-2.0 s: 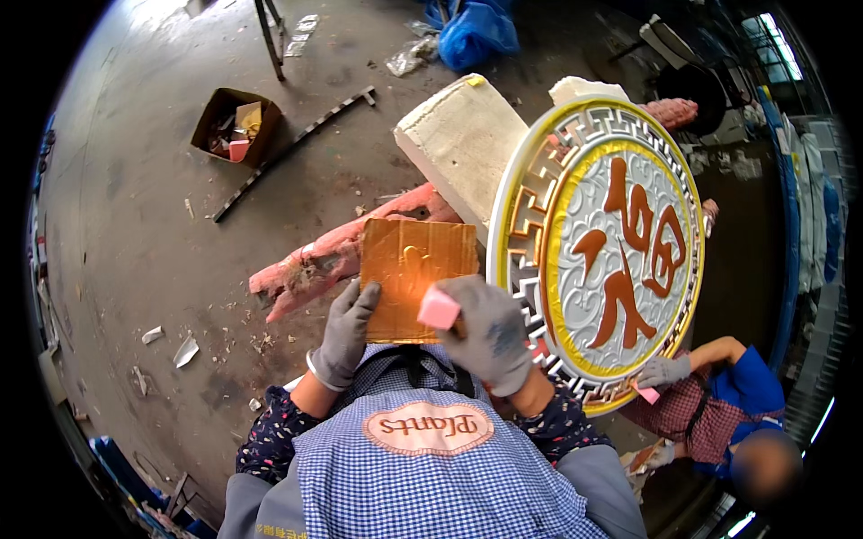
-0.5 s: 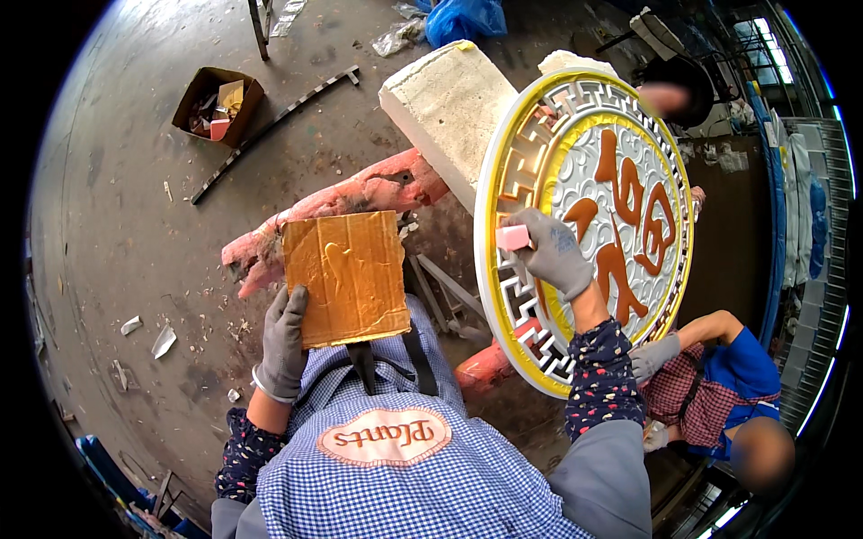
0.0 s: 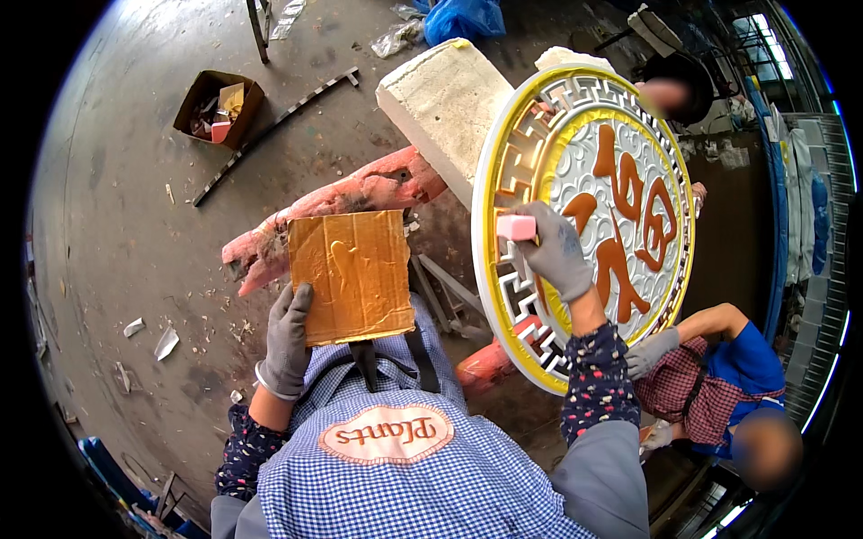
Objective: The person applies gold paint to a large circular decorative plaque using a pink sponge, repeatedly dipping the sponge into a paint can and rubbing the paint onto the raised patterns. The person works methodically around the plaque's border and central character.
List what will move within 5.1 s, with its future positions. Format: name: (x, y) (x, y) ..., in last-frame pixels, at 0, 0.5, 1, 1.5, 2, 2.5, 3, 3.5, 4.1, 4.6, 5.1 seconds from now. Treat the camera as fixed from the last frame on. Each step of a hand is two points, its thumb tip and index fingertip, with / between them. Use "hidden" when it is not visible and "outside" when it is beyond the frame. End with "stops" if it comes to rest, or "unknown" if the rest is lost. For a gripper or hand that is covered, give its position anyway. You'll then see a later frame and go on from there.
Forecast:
pink sponge block: (516, 228) (516, 266) (528, 231) (512, 233) (517, 231) (524, 223) (519, 231) (529, 242) (538, 228) (528, 207) (525, 218)
right hand: (514, 236)/(513, 216) (522, 271)/(512, 253) (524, 238)/(527, 219) (518, 232)/(511, 212) (517, 235)/(516, 219) (524, 228)/(524, 210) (526, 233)/(519, 218) (536, 240)/(523, 224) (540, 229)/(538, 213) (531, 219)/(535, 200) (526, 224)/(529, 209)

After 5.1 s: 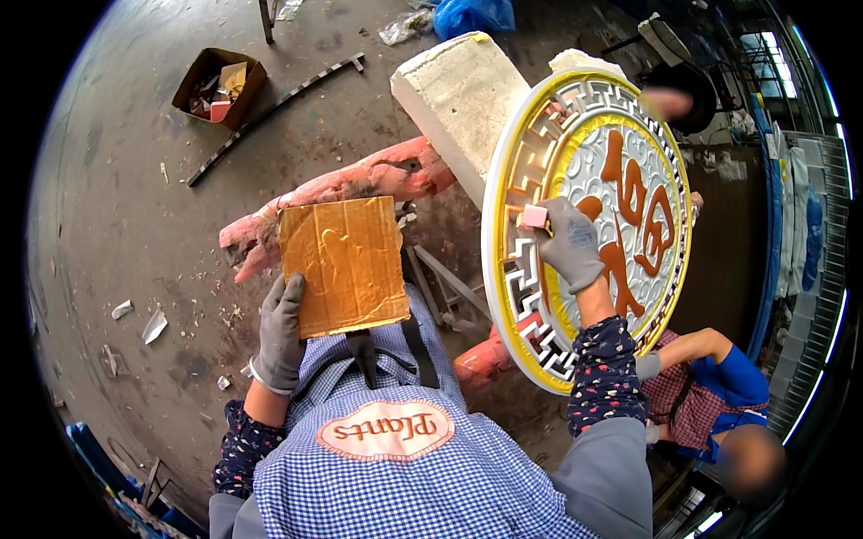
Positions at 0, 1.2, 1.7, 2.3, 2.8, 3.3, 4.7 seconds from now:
pink sponge block: (534, 217) (405, 255) (368, 316) (574, 237) (560, 236) (554, 226) (555, 191)
gold-painted cardboard palette: (344, 265) (365, 267) (368, 268) (364, 272) (356, 274) (350, 273) (345, 270)
left hand: (295, 275)/(311, 267) (320, 276)/(338, 263) (319, 279)/(335, 267) (313, 281)/(328, 269) (306, 282)/(323, 273) (303, 282)/(318, 271) (296, 279)/(313, 269)
right hand: (535, 224)/(539, 209) (395, 275)/(401, 242) (386, 326)/(377, 293) (565, 243)/(572, 226) (559, 240)/(562, 221) (552, 232)/(554, 213) (548, 201)/(555, 183)

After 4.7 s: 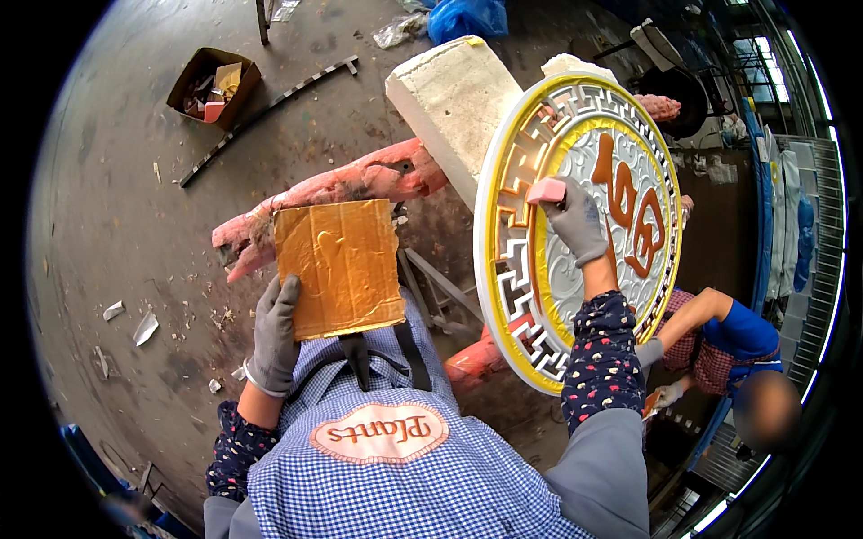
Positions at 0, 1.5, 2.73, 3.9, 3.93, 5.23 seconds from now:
pink sponge block: (546, 191) (531, 189) (517, 180) (535, 139) (535, 141) (559, 163)
right hand: (540, 202)/(547, 184) (526, 195)/(529, 176) (513, 189)/(515, 172) (530, 150)/(535, 137) (532, 151)/(537, 138) (553, 168)/(558, 154)

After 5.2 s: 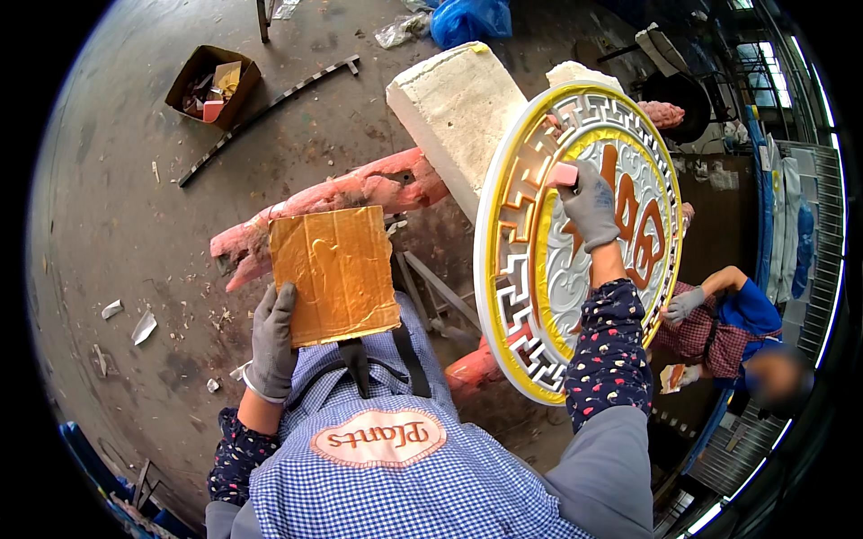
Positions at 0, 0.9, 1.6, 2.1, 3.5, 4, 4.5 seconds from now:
pink sponge block: (562, 177) (553, 172) (554, 142) (560, 138) (484, 221) (382, 295) (588, 180)
gold-painted cardboard palette: (334, 276) (336, 274) (335, 275) (339, 273) (358, 264) (370, 266) (359, 259)
left hand: (285, 286)/(302, 279) (288, 283)/(305, 276) (287, 284)/(303, 276) (292, 281)/(308, 279) (313, 274)/(328, 264) (326, 277)/(342, 270) (309, 268)/(324, 257)
right hand: (556, 182)/(562, 168) (551, 182)/(556, 164) (550, 149)/(557, 135) (554, 143)/(559, 128) (479, 234)/(480, 205) (385, 303)/(380, 274) (575, 189)/(587, 170)

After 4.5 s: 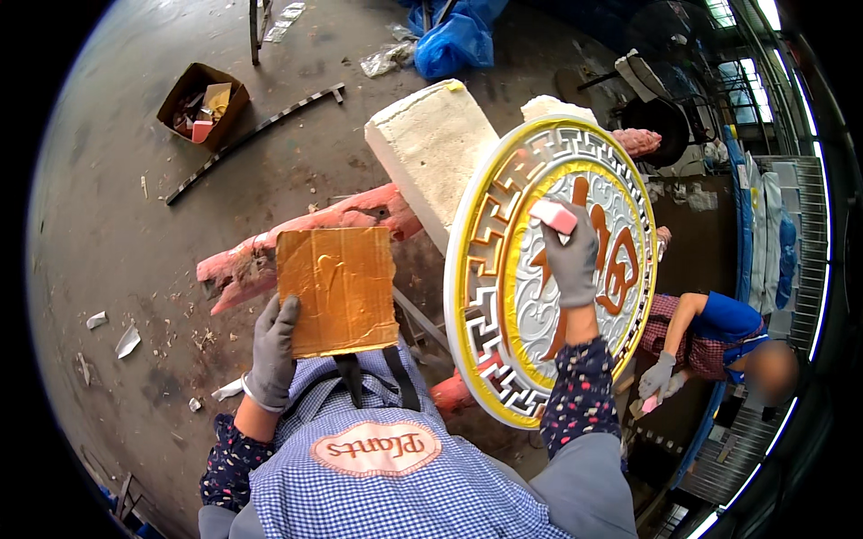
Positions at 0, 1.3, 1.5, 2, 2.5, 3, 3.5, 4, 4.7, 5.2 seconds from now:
pink sponge block: (554, 217) (523, 182) (529, 179) (514, 176) (515, 180) (515, 182) (508, 186) (511, 251) (532, 244) (526, 216)
gold-painted cardboard palette: (337, 291) (329, 286) (326, 285) (323, 283) (318, 283) (319, 282) (315, 283) (305, 275) (284, 296) (280, 304)
left hand: (291, 298)/(305, 287) (284, 294)/(298, 286) (281, 294)/(295, 286) (277, 292)/(292, 286) (273, 294)/(288, 286) (272, 292)/(289, 285) (269, 292)/(286, 286) (261, 291)/(274, 281) (240, 312)/(253, 295) (253, 343)/(242, 305)
right hand: (541, 225)/(553, 208) (523, 193)/(533, 184) (525, 190)/(538, 183) (505, 189)/(517, 173) (505, 189)/(519, 181) (511, 194)/(525, 186) (511, 197)/(520, 184) (502, 259)/(521, 241) (524, 250)/(535, 236) (524, 220)/(531, 206)

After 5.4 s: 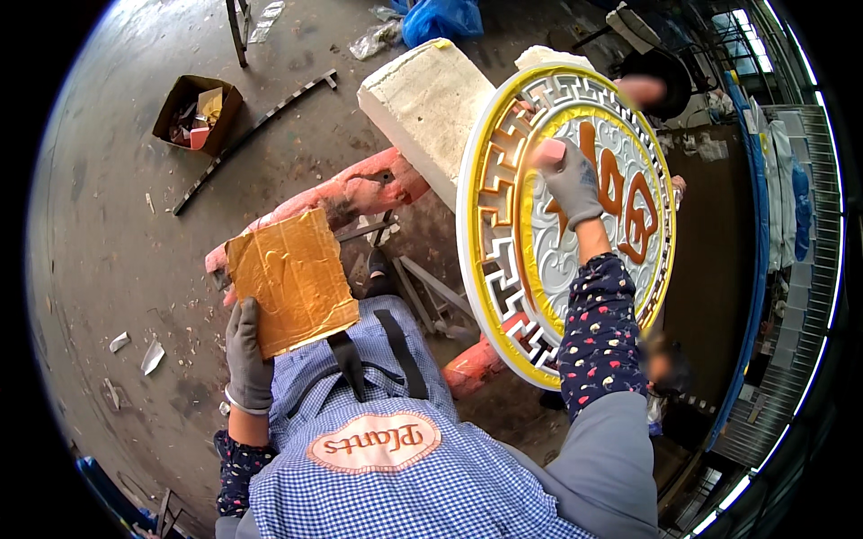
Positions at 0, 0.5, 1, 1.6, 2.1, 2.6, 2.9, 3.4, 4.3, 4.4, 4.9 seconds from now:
pink sponge block: (547, 154) (544, 137) (529, 190) (538, 246) (528, 235) (510, 242) (514, 246) (509, 220) (502, 201) (513, 199) (494, 214)
left hand: (268, 327)/(254, 288) (245, 304)/(259, 288) (251, 301)/(261, 282) (262, 309)/(266, 288) (252, 303)/(270, 288) (257, 311)/(270, 296) (258, 312)/(271, 300) (258, 310)/(270, 296) (251, 311)/(266, 294) stops
right hand: (542, 159)/(548, 145) (539, 143)/(545, 129) (527, 196)/(530, 180) (538, 255)/(535, 235) (521, 248)/(529, 229) (508, 244)/(510, 224) (516, 247)/(512, 228) (503, 226)/(511, 208) (498, 209)/(504, 193) (504, 208)/(509, 193) (490, 218)/(494, 204)

